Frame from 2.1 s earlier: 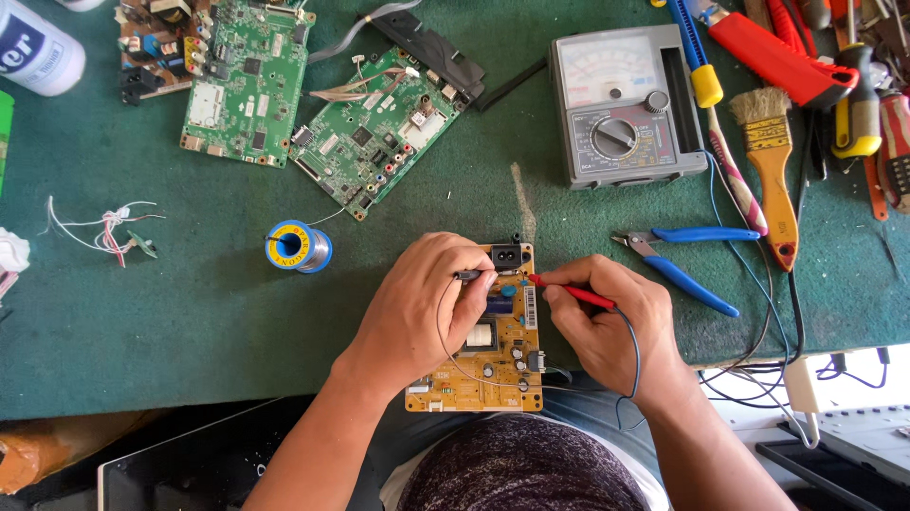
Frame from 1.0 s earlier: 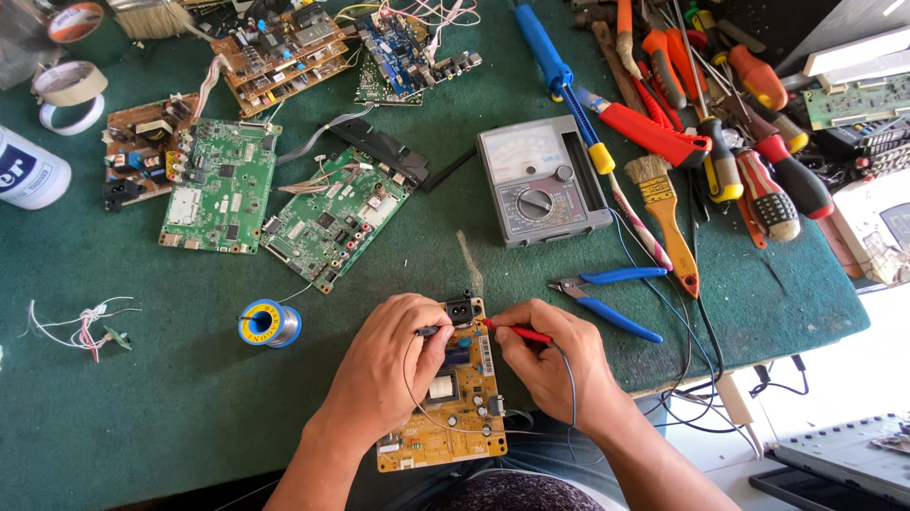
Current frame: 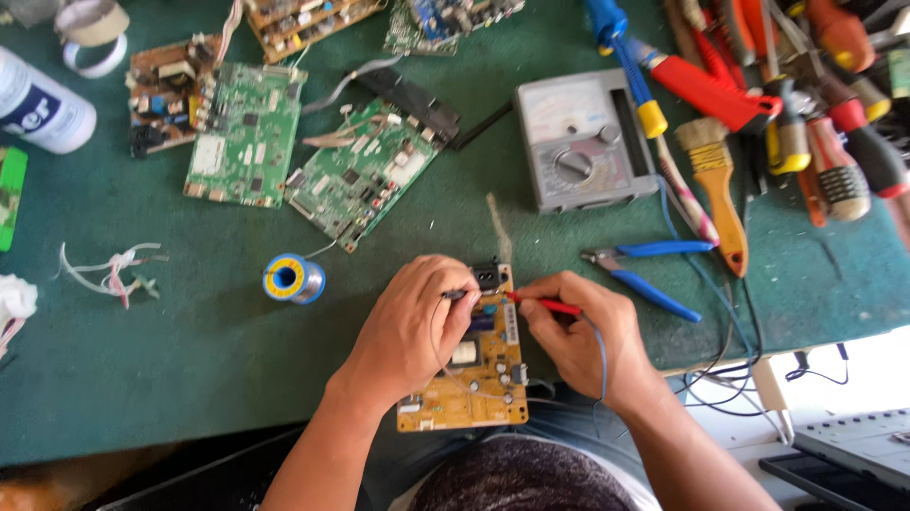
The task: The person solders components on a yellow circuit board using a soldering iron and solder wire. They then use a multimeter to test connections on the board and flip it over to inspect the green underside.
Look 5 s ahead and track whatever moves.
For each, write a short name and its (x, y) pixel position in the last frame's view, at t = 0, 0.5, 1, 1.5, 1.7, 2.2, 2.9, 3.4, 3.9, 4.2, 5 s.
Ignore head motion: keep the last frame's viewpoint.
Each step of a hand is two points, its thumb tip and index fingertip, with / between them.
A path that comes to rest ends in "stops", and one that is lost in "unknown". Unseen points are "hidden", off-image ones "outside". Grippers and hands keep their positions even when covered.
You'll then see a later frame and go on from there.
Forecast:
yellow circuit board with green underside: (466, 353) (466, 353) (466, 353) (466, 353) (466, 353) (466, 353) (466, 353) (444, 349) (369, 336) (285, 319) (373, 247)
red multimeter probe: (552, 305) (550, 307) (555, 308) (578, 304) (543, 408) (617, 440) (608, 460) (549, 472) hidden hidden hidden
black multimeter probe: (455, 294) (456, 297) (456, 295) (394, 412) (442, 478) (578, 478) hidden hidden hidden hidden hidden
blue-handled wire cutters: (643, 268) (643, 268) (643, 268) (643, 268) (643, 268) (643, 268) (643, 268) (643, 268) (659, 272) (668, 245) (717, 226)
pink and white toothbrush: (684, 194) (684, 194) (684, 194) (684, 194) (684, 194) (684, 194) (684, 194) (684, 194) (684, 194) (684, 194) (721, 119)
left hand: (474, 296)/(471, 292) (471, 298)/(471, 297) (469, 298)/(469, 295) (423, 386)/(425, 369) (477, 463)/(480, 442) (420, 429)/(408, 424) (423, 446)/(376, 479) (435, 430)/(432, 423) (394, 413)/(378, 420) (365, 366)/(335, 375) (273, 335)/(276, 290)
right hand: (525, 307)/(524, 300) (526, 306)/(523, 303) (534, 304)/(528, 304) (562, 301)/(547, 292) (533, 417)/(520, 403) (592, 455)/(593, 441) (581, 474)/(578, 451) (567, 482)/(534, 472) (668, 308)/(674, 288) (675, 283)/(682, 270) (730, 155)/(738, 197)

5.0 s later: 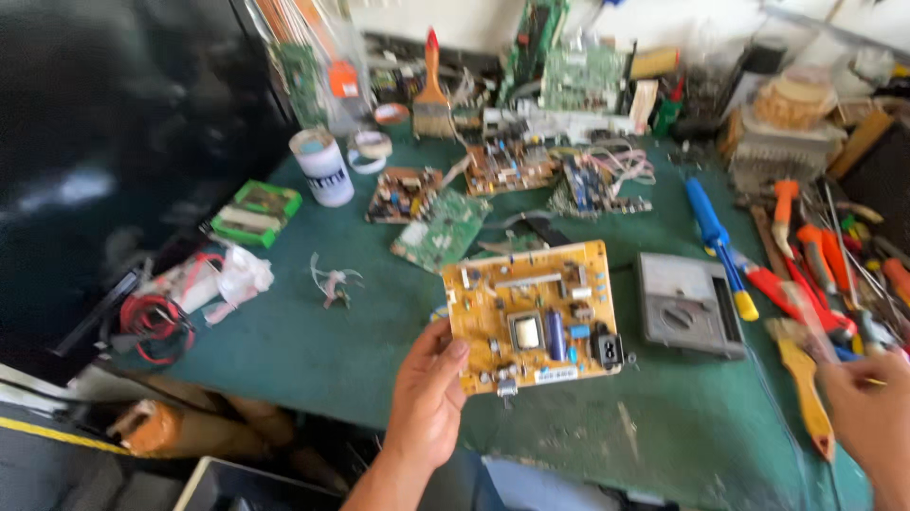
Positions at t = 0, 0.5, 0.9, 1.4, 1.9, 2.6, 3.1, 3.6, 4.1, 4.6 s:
yellow circuit board with green underside: (533, 318) (522, 361) (507, 355) (501, 358) (508, 364) (512, 371) (511, 372) (511, 375) (510, 377) (527, 359)
blue-handled wire cutters: (803, 379) (837, 362) stops
pink and white toothbrush: (813, 326) (644, 425) (649, 478) (741, 492) (759, 495) (602, 477) (551, 445) (545, 435) (602, 458) (562, 389)
left hand: (457, 347)/(461, 322) (460, 349)/(464, 332) (443, 352)/(443, 329) (438, 351)/(439, 330) (447, 362)/(449, 342) (459, 383)/(459, 352) (462, 384)/(459, 354) (467, 389)/(464, 366) (461, 381)/(463, 361) (500, 349)/(498, 323)
right hand: (822, 358)/(831, 397) (705, 463)/(705, 448) outside/(681, 494) outside/(736, 490) (789, 496)/outside (613, 504)/(615, 482) (577, 489)/(566, 464) (561, 477)/(556, 454) (619, 500)/(611, 477) (590, 409)/(574, 396)

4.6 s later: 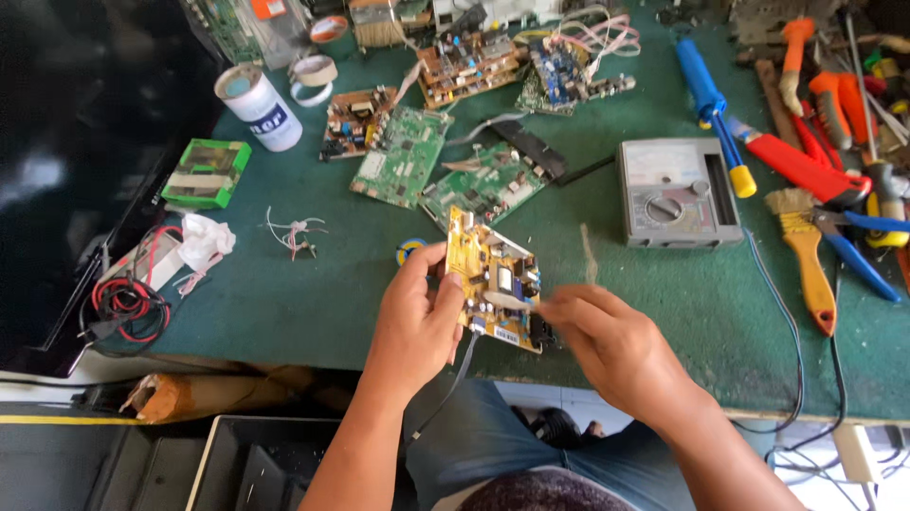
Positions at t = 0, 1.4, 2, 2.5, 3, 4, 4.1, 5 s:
yellow circuit board with green underside: (492, 281) (500, 260) (501, 262) (500, 260) (500, 259) (494, 266) (495, 267) (534, 232)
pink and white toothbrush: (529, 307) (541, 249) (539, 265) (584, 245) (566, 257) (778, 172) (805, 184) (847, 260)
left hand: (455, 276)/(456, 248) (476, 251)/(474, 209) (472, 250)/(480, 212) (465, 251)/(465, 208) (467, 249)/(468, 206) (434, 264)/(440, 227) (431, 264)/(440, 229) (457, 226)/(463, 198)
right hand: (561, 323)/(543, 312) (585, 240)/(555, 244) (586, 252)/(564, 254) (609, 243)/(593, 246) (593, 256)/(572, 260) (797, 209)/(788, 196) (827, 199)/(832, 185) (634, 251)/(640, 259)

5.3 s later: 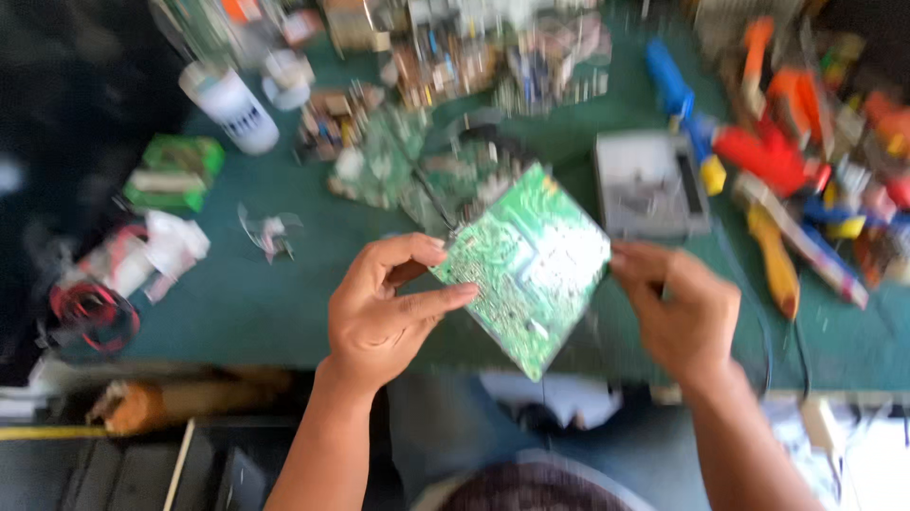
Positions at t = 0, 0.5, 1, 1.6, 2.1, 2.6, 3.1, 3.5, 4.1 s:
yellow circuit board with green underside: (526, 270) (524, 294) (525, 300) (520, 308) (517, 310) (516, 310) (518, 307) (517, 306) (525, 300)
left hand: (451, 299)/(447, 274) (466, 338)/(468, 338) (481, 359)/(477, 353) (482, 374)/(474, 368) (480, 378)/(474, 376) (487, 384)/(481, 383) (486, 386)/(480, 383) (485, 381)/(477, 379) (497, 365)/(489, 354)
right hand: (620, 266)/(619, 270) (602, 285)/(601, 286) (600, 286)/(597, 278) (598, 292)/(597, 267) (608, 292)/(602, 259) (614, 293)/(608, 255) (620, 292)/(612, 252) (624, 290)/(614, 249) (622, 285)/(615, 237)

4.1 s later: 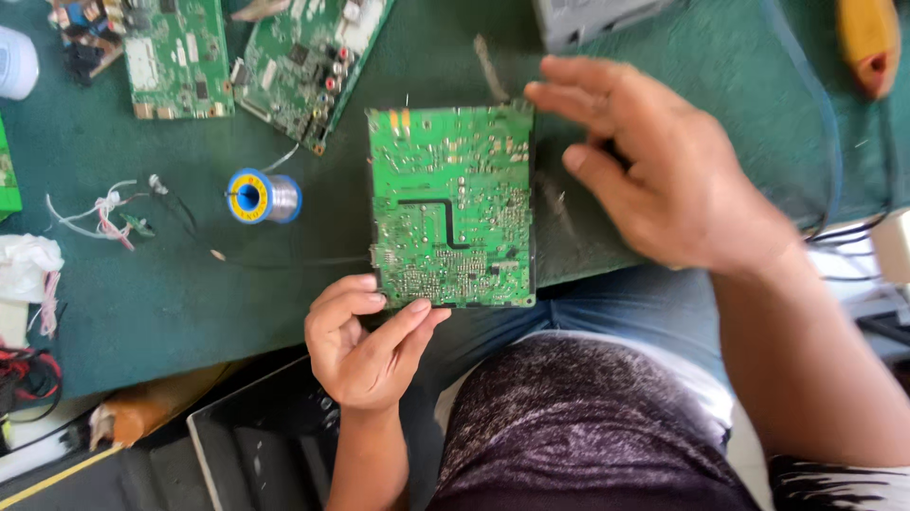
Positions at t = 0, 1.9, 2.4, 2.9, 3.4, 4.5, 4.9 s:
pink and white toothbrush: hidden hidden outside outside (632, 261) outside outside
orange-handled soldering iron: hidden outside outside outside outside outside (858, 270)
right hand: (577, 153)/(549, 72) outside unknown

